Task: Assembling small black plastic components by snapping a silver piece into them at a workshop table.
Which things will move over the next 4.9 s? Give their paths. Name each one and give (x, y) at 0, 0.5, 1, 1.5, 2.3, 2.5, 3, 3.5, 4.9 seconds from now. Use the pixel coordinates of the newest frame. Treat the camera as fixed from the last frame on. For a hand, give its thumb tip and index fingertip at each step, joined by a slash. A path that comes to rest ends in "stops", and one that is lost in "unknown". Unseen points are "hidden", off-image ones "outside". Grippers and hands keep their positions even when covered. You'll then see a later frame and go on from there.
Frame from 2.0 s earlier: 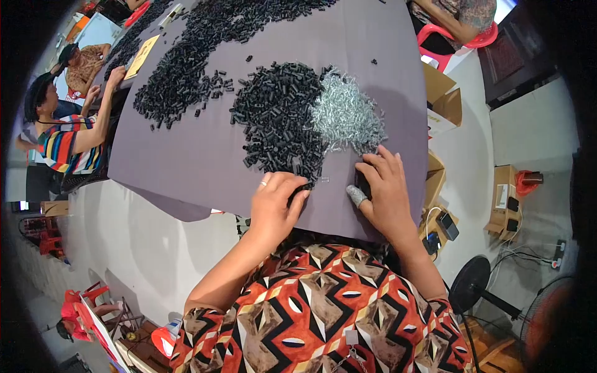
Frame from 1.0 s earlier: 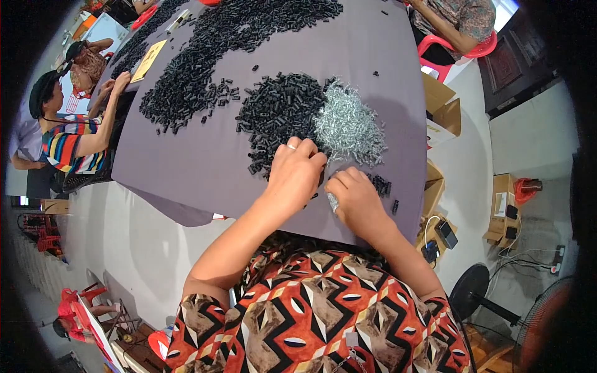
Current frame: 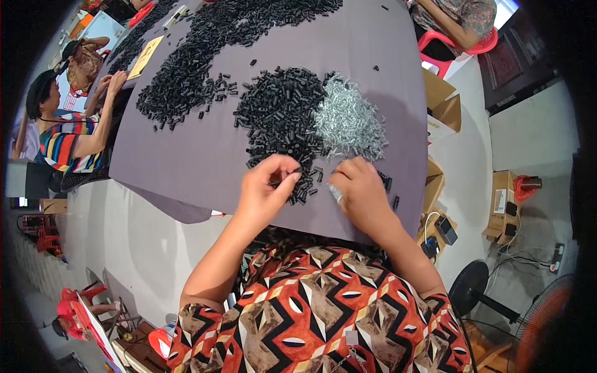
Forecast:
small black plastic component: (298, 171) (296, 198) (309, 203) (320, 210) (307, 214) (306, 208) (319, 209) (321, 211) (326, 210)
left hand: (296, 175)/(295, 170) (293, 204)/(295, 194) (305, 208)/(308, 199) (313, 216)/(317, 207) (305, 220)/(307, 214) (303, 214)/(306, 209) (315, 216)/(319, 210) (317, 217)/(319, 211) (320, 214)/(324, 211)
right hand: (346, 191)/(334, 180) (346, 193)/(336, 184) (343, 203)/(335, 193) (341, 212)/(327, 200) (323, 200)/(317, 192) (313, 204)/(315, 197) (328, 210)/(324, 200) (329, 216)/(324, 208) (335, 211)/(331, 206)

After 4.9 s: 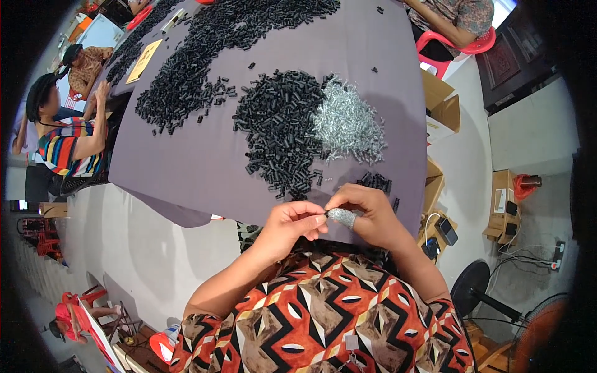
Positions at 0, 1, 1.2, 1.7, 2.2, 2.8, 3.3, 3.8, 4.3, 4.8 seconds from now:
small black plastic component: (326, 214) (326, 206) (332, 208) (326, 214) (328, 203) (330, 213) (342, 214) hidden hidden hidden
left hand: (320, 217)/(324, 214) (317, 212)/(321, 209) (322, 213)/(327, 209) (324, 218)/(327, 213) (322, 212)/(325, 206) (323, 215)/(329, 212) (327, 212)/(334, 210) (289, 211)/(287, 200) (287, 205)/(287, 194) (304, 167)/(304, 159)
right hand: (335, 214)/(331, 209) (439, 219)/(441, 198) (368, 215)/(368, 190) (337, 217)/(333, 207) (343, 224)/(333, 186) (325, 224)/(328, 202) (340, 219)/(344, 197) (382, 186)/(384, 162) (335, 184)/(335, 181) (347, 203)/(344, 187)

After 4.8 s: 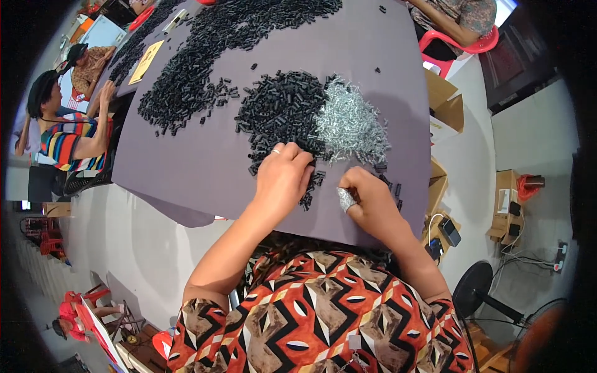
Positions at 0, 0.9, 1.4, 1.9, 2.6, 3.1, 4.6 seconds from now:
small black plastic component: hidden (317, 191) (324, 207) (312, 223) (305, 210) (316, 211) (327, 218)
left hand: (307, 167)/(308, 159) (316, 196)/(320, 186) (317, 209)/(321, 202) (315, 227)/(315, 222) (303, 214)/(302, 211) (315, 219)/(316, 213) (324, 225)/(320, 218)
right hand: (350, 204)/(348, 188) (344, 208)/(342, 198) (338, 215)/(334, 207) (336, 229)/(319, 216) (323, 188)/(324, 182) (330, 218)/(322, 205) (342, 220)/(329, 206)

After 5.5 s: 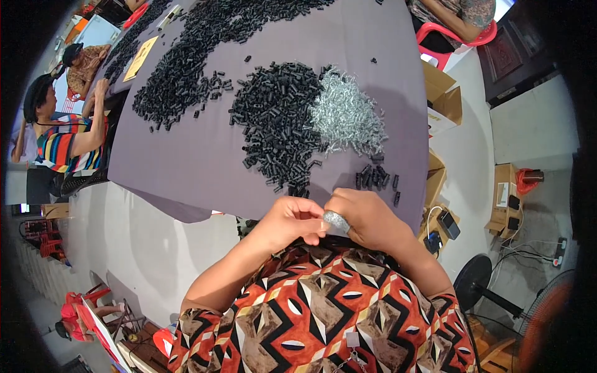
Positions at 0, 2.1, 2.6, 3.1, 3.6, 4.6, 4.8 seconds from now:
small black plastic component: (323, 216) hidden (346, 207) hidden hidden hidden hidden
left hand: (324, 224)/(327, 225) (327, 223)/(334, 225) (317, 205)/(319, 199) (310, 170)/(310, 162) (311, 161)/(316, 150) (310, 144)/(310, 139) (306, 143)/(306, 137)
right hand: (340, 224)/(329, 217) (323, 233)/(320, 205) (344, 211)/(342, 188) (372, 190)/(371, 163) (353, 180)/(340, 162) (338, 154)/(340, 154) (333, 153)/(334, 151)

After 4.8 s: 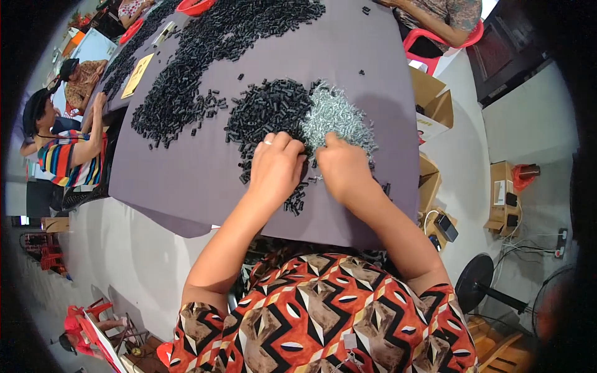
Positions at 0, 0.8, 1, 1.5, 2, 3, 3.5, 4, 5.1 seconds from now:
small black plastic component: hidden (283, 189) (288, 188) (288, 187) (311, 189) (296, 207) (292, 201) (294, 205) (319, 212)
left hand: (299, 157)/(299, 151) (280, 194)/(283, 184) (285, 193)/(287, 183) (286, 190)/(289, 184) (306, 194)/(312, 186) (293, 211)/(298, 205) (289, 208)/(294, 204) (290, 210)/(295, 202) (314, 218)/(319, 212)
right hand: (325, 165)/(326, 163) (326, 168)/(324, 163) (325, 168)/(325, 163) (327, 171)/(325, 163) (320, 195)/(319, 186) (373, 165)/(369, 151) (336, 186)/(333, 181) (321, 185)/(312, 180) (329, 215)/(324, 208)

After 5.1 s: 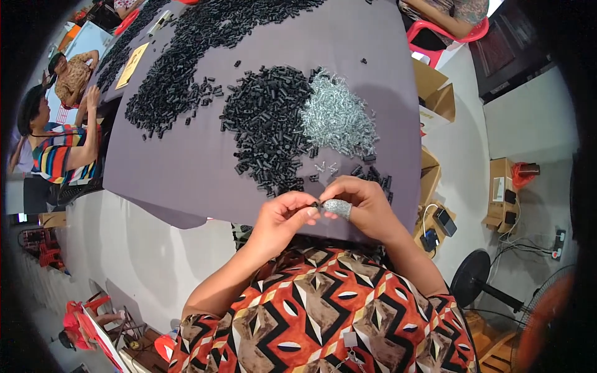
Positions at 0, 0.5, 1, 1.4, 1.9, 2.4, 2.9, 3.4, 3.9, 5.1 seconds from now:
small black plastic component: (317, 204) (317, 211) (320, 198) (324, 207) (324, 210) (330, 213) hidden hidden hidden hidden
left hand: (312, 210)/(318, 204) (312, 212)/(320, 210) (312, 204)/(317, 196) (314, 207)/(324, 202) (319, 212)/(328, 209) (321, 212)/(330, 208) (298, 186)/(298, 175) (311, 175)/(314, 168) (308, 156)/(308, 153) (297, 153)/(298, 148)
right hand: (328, 207)/(323, 200) (331, 213)/(322, 207) (329, 216)/(318, 180) (324, 219)/(316, 188) (318, 224)/(320, 199) (330, 222)/(324, 200) (368, 184)/(371, 158) (358, 190)/(353, 171) (337, 180)/(334, 178) (345, 192)/(338, 175)

